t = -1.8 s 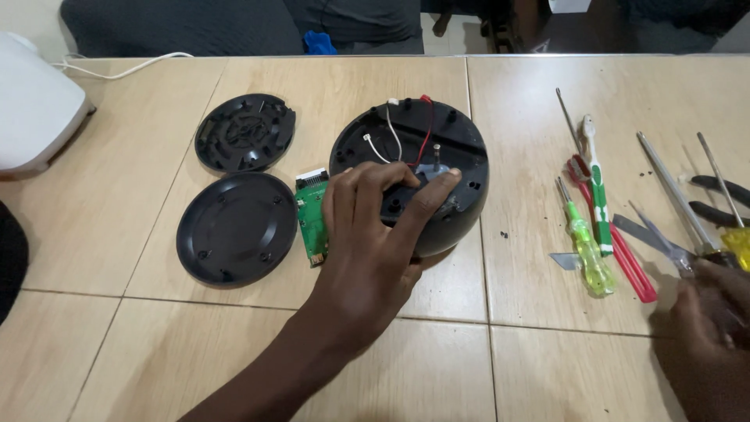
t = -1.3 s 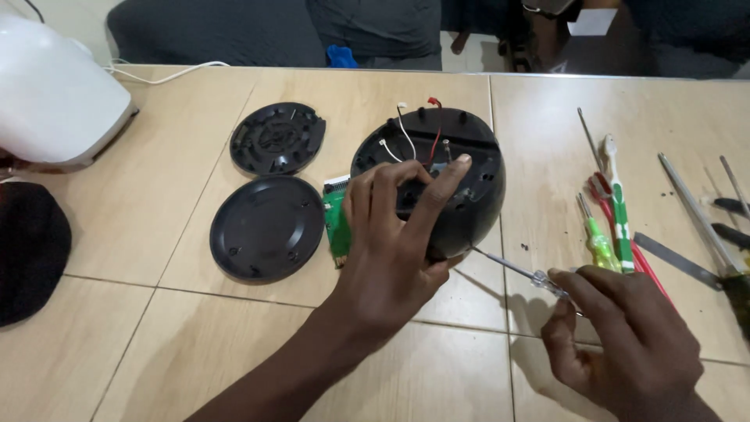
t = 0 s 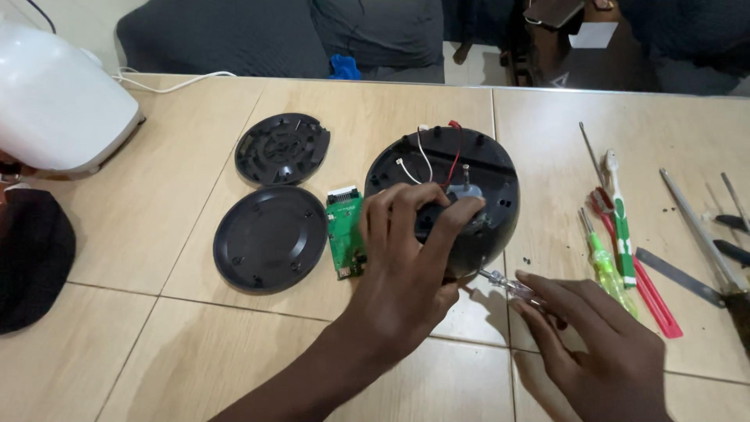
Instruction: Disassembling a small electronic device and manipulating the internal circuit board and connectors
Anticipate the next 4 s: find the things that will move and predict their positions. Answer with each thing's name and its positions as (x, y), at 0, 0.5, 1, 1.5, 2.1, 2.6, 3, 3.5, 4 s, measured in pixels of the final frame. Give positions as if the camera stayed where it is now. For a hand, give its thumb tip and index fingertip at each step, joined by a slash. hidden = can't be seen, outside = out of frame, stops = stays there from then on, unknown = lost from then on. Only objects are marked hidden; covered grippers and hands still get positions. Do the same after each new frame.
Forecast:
black round device housing with wires: (443, 199) (442, 201) (444, 203) (445, 195) (443, 197) (449, 197) (446, 199) (447, 197) (458, 195)
large long-shaft screwdriver: (712, 251) (712, 251) (705, 243) (690, 229) (659, 200) stops
left hand: (436, 277)/(475, 210) (437, 272)/(475, 202) (437, 273)/(478, 205) (432, 275)/(474, 190) (439, 276)/(476, 183) (441, 270)/(467, 208) (441, 284)/(471, 202) (439, 284)/(470, 204) (470, 266)/(475, 205)
right hand: (517, 304)/(519, 275) (596, 322)/(603, 316) (680, 250)/(689, 249) unknown

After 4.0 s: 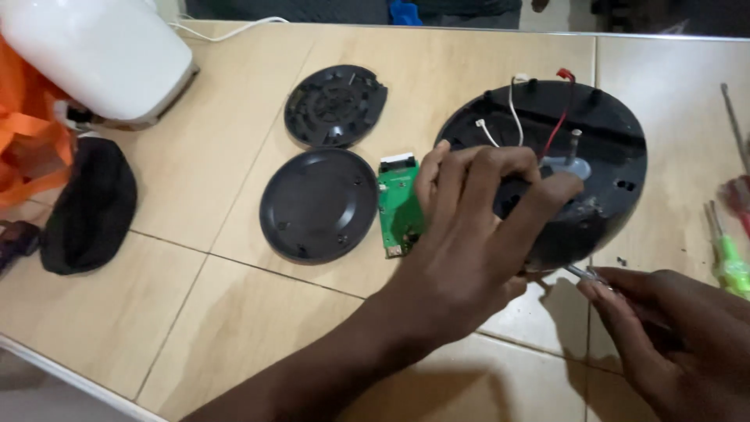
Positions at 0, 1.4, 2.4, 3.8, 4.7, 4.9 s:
black round device housing with wires: (543, 172) (546, 176) (541, 174) (527, 170) stops
clear-handled tester screwdriver: (615, 294) (613, 294) (628, 297) (708, 298) outside outside
left hand: (543, 259)/(570, 188) (530, 233)/(590, 202) (500, 271)/(576, 191) (489, 274)/(562, 188) (493, 268)/(563, 185) (492, 266)/(568, 185)
right hand: (589, 280)/(590, 274) (580, 288)/(581, 293) (587, 290)/(590, 279) (698, 305)/(698, 294) (728, 271)/(741, 292) (737, 285)/(717, 297)

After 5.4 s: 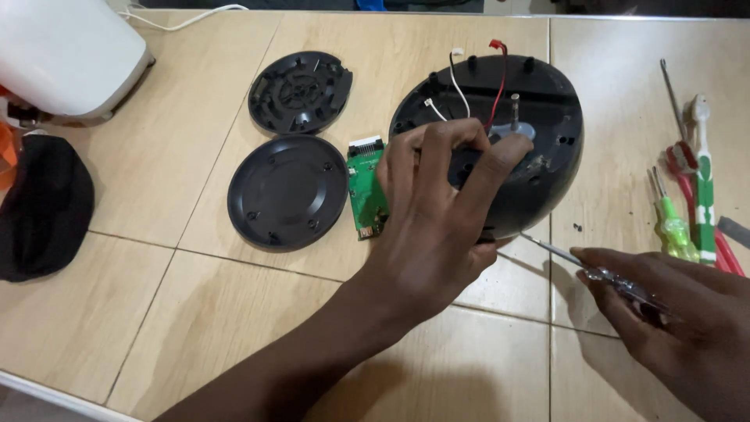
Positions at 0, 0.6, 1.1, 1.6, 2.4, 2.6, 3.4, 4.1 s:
black round device housing with wires: (486, 145) (482, 147) (488, 146) (487, 144) (488, 144) (486, 146) (502, 148) (497, 153)
clear-handled tester screwdriver: (607, 278) (609, 283) (720, 243) (675, 254) (601, 271) (589, 265) (585, 253) (587, 258)
left hand: (465, 243)/(521, 153) (462, 241)/(519, 153) (461, 242)/(523, 151) (461, 242)/(526, 151) (476, 236)/(530, 142) (476, 236)/(528, 144) (522, 208)/(545, 166) (489, 225)/(538, 163)
right hand: (591, 280)/(582, 257) (602, 283)/(600, 270) (671, 281)/(647, 299) (716, 290)/(707, 270) (586, 284)/(579, 235) (580, 281)/(574, 237) (555, 252)/(555, 238) (556, 250)/(556, 234)

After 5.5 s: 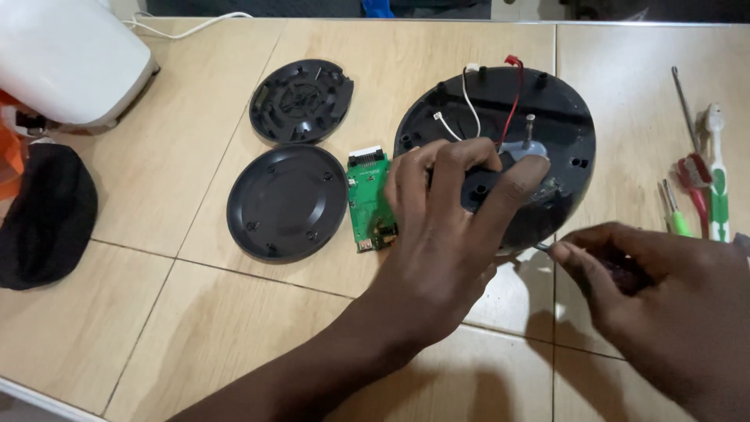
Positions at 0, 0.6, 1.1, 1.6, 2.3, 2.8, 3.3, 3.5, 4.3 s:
clear-handled tester screwdriver: (600, 266) (581, 267) (574, 266) (581, 264) (589, 279) (584, 268) (586, 284) (572, 266) (600, 281)
left hand: (491, 224)/(539, 173) (470, 245)/(532, 169) (483, 240)/(533, 172) (476, 244)/(539, 168) (522, 229)/(548, 181) (480, 246)/(538, 166) (489, 240)/(541, 180) (470, 257)/(537, 175) (491, 256)/(543, 183)
right hand: (557, 245)/(567, 252) (559, 260)/(561, 250) (562, 255)/(564, 252) (564, 262)/(565, 248) (558, 261)/(555, 274) (555, 256)/(570, 256) (565, 273)/(575, 259) (568, 271)/(573, 256) (579, 263)/(567, 256)

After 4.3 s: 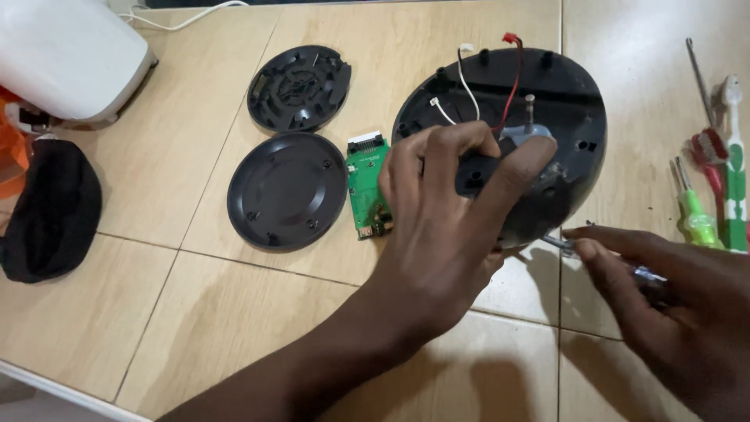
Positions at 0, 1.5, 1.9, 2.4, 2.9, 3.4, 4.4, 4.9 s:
black round device housing with wires: (499, 145) (509, 153) (511, 152) (515, 154) stops
clear-handled tester screwdriver: (609, 260) (611, 269) (616, 270) (625, 273) (605, 270) (622, 278) (626, 269) (626, 273)
left hand: (496, 238)/(547, 158) (481, 249)/(545, 171) (487, 255)/(545, 167) (486, 257)/(551, 172) (478, 256)/(549, 171) (490, 260)/(551, 169) stops
right hand: (587, 242)/(574, 236) (568, 247)/(566, 257) (564, 254)/(574, 257) (571, 267)/(589, 265) (577, 261)/(596, 268) (582, 261)/(584, 252) (580, 265)/(595, 250) (580, 263)/(595, 253)

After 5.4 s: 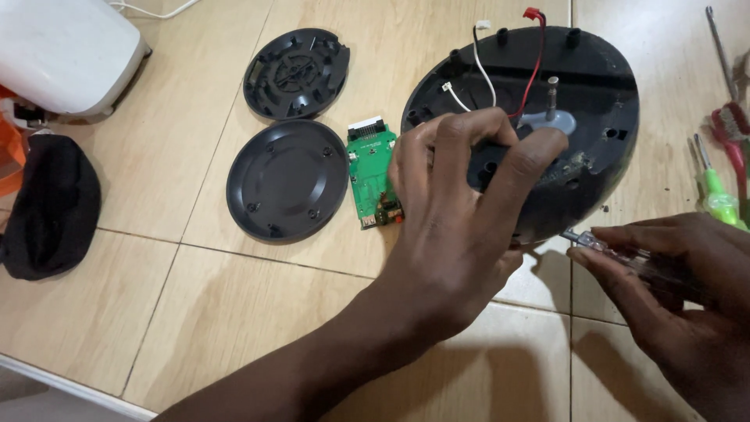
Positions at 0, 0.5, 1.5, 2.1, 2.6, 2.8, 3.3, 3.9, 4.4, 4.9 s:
clear-handled tester screwdriver: (626, 258) (624, 261) (611, 254) (612, 255) (608, 256) (611, 253) (636, 259) (622, 250) (630, 252) (629, 252)
left hand: (488, 247)/(555, 149) (547, 206)/(566, 159) (491, 241)/(560, 147) (527, 201)/(580, 164) (539, 243)/(555, 135) (551, 228)/(569, 141) (541, 224)/(559, 149) (545, 225)/(554, 140) (539, 230)/(557, 144) (540, 229)/(554, 141)
right hand: (580, 250)/(604, 236) (576, 240)/(585, 246) (578, 253)/(586, 224) (584, 249)/(580, 237) (569, 255)/(583, 233) (570, 260)/(593, 229) (595, 245)/(603, 244) (590, 243)/(601, 233) stops

